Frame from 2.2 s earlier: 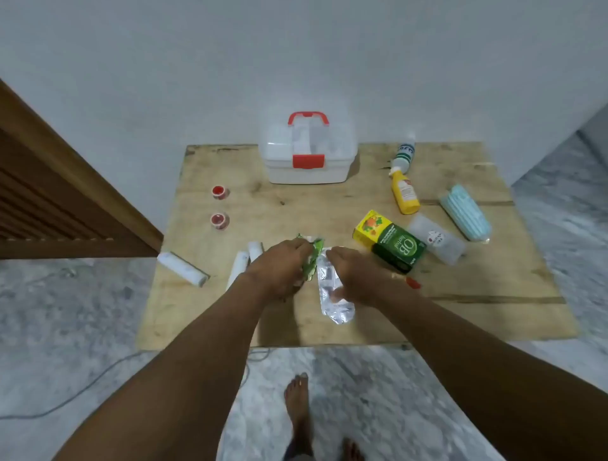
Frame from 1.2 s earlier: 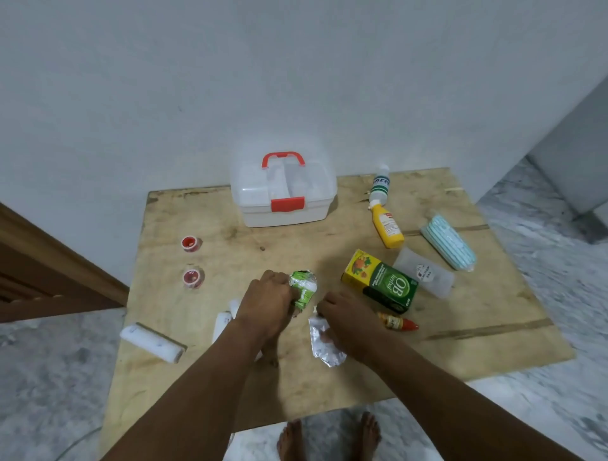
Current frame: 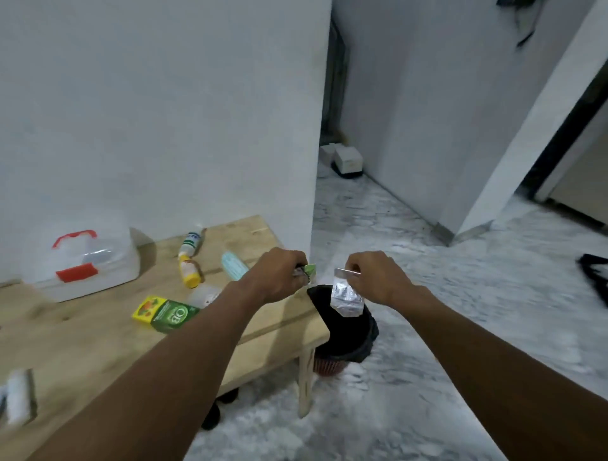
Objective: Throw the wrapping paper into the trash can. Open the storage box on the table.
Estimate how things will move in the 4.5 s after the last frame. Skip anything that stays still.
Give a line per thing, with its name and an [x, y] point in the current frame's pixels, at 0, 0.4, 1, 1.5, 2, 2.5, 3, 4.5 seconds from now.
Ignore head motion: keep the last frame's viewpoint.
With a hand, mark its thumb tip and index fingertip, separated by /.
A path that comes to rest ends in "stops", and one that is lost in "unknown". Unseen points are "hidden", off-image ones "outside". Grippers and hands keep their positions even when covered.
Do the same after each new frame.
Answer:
green foil wrapper: [307, 273] [358, 247] [346, 269] [333, 321] hidden hidden hidden hidden
silver foil wrapper: [346, 294] [383, 274] [362, 296] [341, 340] [332, 348] [332, 348] [332, 348] hidden
left hand: [305, 276]/[302, 273] [356, 248]/[355, 245] [341, 268]/[342, 269] [332, 321]/[329, 320] [340, 290]/[332, 286] [322, 202]/[306, 194] [237, 323]/[207, 315] [38, 272]/[42, 258]
right hand: [353, 276]/[347, 277] [393, 249]/[390, 253] [364, 259]/[361, 262] [346, 313]/[341, 312] [351, 280]/[346, 277] [334, 193]/[325, 187] [255, 271]/[246, 257] [61, 285]/[64, 293]

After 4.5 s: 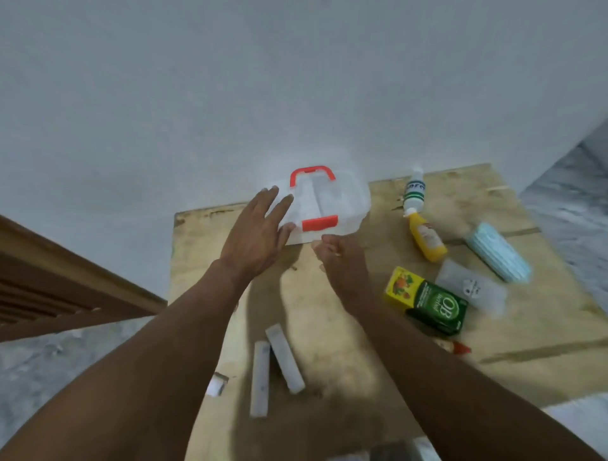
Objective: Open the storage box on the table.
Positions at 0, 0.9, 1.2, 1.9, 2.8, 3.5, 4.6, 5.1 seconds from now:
white storage box with clear lid and red latch: [318, 204] [317, 207] [317, 205] [302, 208] [304, 229] [315, 224] [315, 218] [316, 218]
left hand: [289, 223]/[282, 201] [276, 221]/[282, 201] [277, 224]/[283, 202] [309, 238]/[268, 205] [310, 261]/[274, 229] [308, 263]/[266, 217] [312, 257]/[270, 215] [312, 255]/[274, 211]
right hand: [314, 244]/[314, 254] [321, 224]/[316, 233] [324, 214]/[335, 216] [328, 217]/[334, 212] [329, 228]/[335, 220] [314, 162]/[325, 157] [308, 123]/[310, 103] [317, 143]/[319, 114]

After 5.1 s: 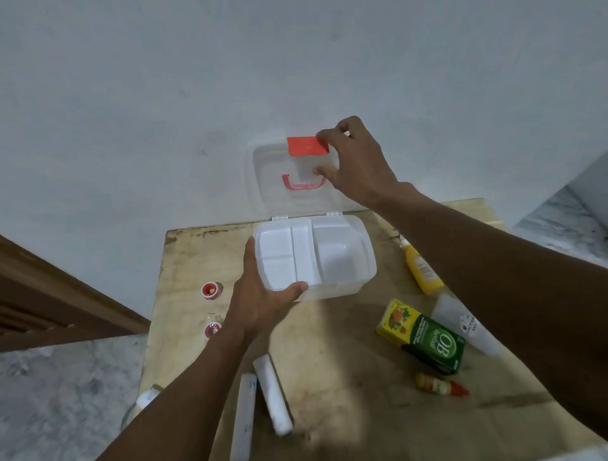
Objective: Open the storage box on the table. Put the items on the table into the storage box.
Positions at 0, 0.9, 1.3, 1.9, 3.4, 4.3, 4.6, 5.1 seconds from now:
green and yellow medicine carton: [422, 336] [415, 335] [415, 335] [423, 248] [320, 243] [321, 249] stops
right hand: [318, 170]/[322, 141] [413, 360]/[434, 315] [421, 358]/[436, 319] [431, 279]/[438, 232] [324, 255]/[327, 229] [324, 259]/[324, 250] [360, 243]/[360, 234] [482, 287]/[486, 275]

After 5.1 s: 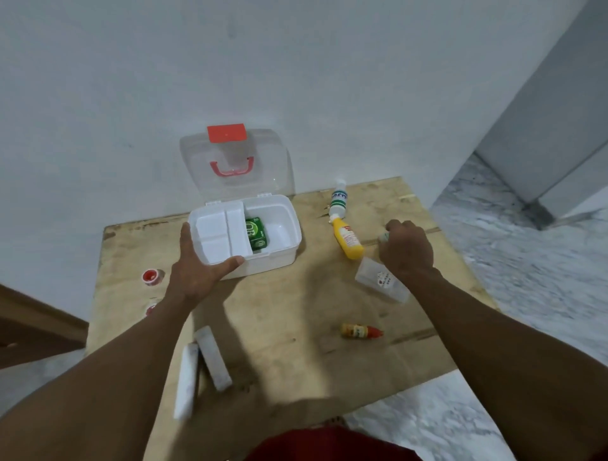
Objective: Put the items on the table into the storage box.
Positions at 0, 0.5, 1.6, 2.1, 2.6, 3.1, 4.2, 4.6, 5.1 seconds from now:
pack of light blue face masks: [385, 238] [403, 239] [271, 218] [270, 234] [265, 243] [259, 247] stops
left hand: [241, 257]/[195, 220] [250, 258]/[211, 219] [241, 258]/[197, 221] [242, 256]/[199, 222] [242, 256]/[200, 222] [242, 255]/[199, 222] [241, 257]/[202, 222] [240, 255]/[195, 222] [241, 257]/[204, 223]
right hand: [389, 245]/[393, 235] [410, 257]/[414, 241] [296, 213]/[290, 202] [286, 221]/[280, 209] [272, 244]/[274, 229] [259, 253]/[267, 237] [265, 239]/[268, 242] [300, 249]/[296, 243] [381, 294]/[389, 272]

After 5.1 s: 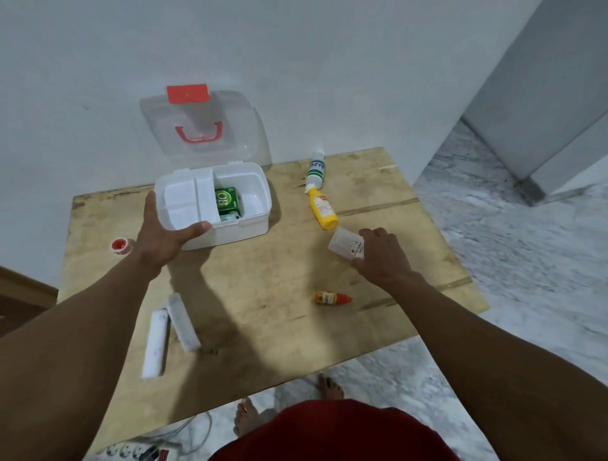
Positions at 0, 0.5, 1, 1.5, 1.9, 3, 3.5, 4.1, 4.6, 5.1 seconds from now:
translucent plastic case with label: [350, 245] [354, 246] [333, 235] [250, 190] [225, 186] [221, 188] [221, 190] stops
left hand: [209, 224]/[170, 190] [209, 224]/[172, 195] [209, 224]/[162, 195] [208, 225]/[155, 193] [205, 220]/[159, 188] [206, 217]/[163, 188] [207, 218]/[163, 190] [206, 221]/[161, 188] [209, 222]/[166, 186] [210, 221]/[167, 189]
right hand: [351, 262]/[361, 241] [364, 265]/[373, 244] [346, 254]/[356, 227] [277, 200]/[279, 178] [251, 195]/[253, 179] [220, 202]/[229, 183] [218, 203]/[225, 187] [247, 180]/[252, 166] [304, 194]/[310, 181] [311, 202]/[309, 182]

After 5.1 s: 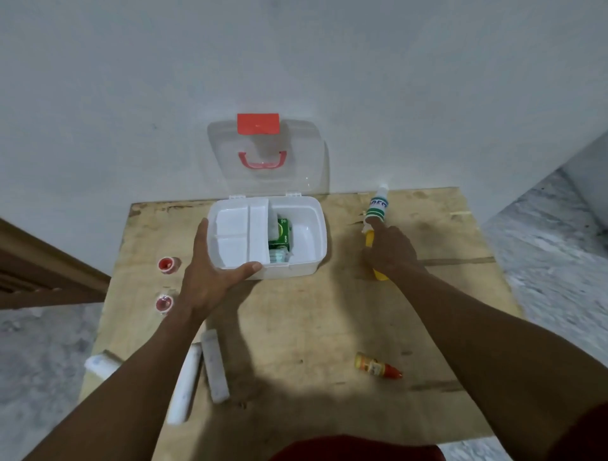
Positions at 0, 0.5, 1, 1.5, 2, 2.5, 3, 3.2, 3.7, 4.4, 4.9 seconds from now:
yellow bottle with white cap: [375, 255] [380, 258] [353, 226] [297, 205] [298, 218] stops
right hand: [368, 247]/[368, 222] [366, 248]/[364, 230] [352, 224]/[361, 194] [295, 208]/[302, 181] [295, 224]/[295, 201] [302, 226]/[301, 205] [304, 229]/[303, 206] [306, 223]/[308, 199] [376, 217]/[387, 209] [379, 193]/[392, 194] [369, 196]/[380, 181]

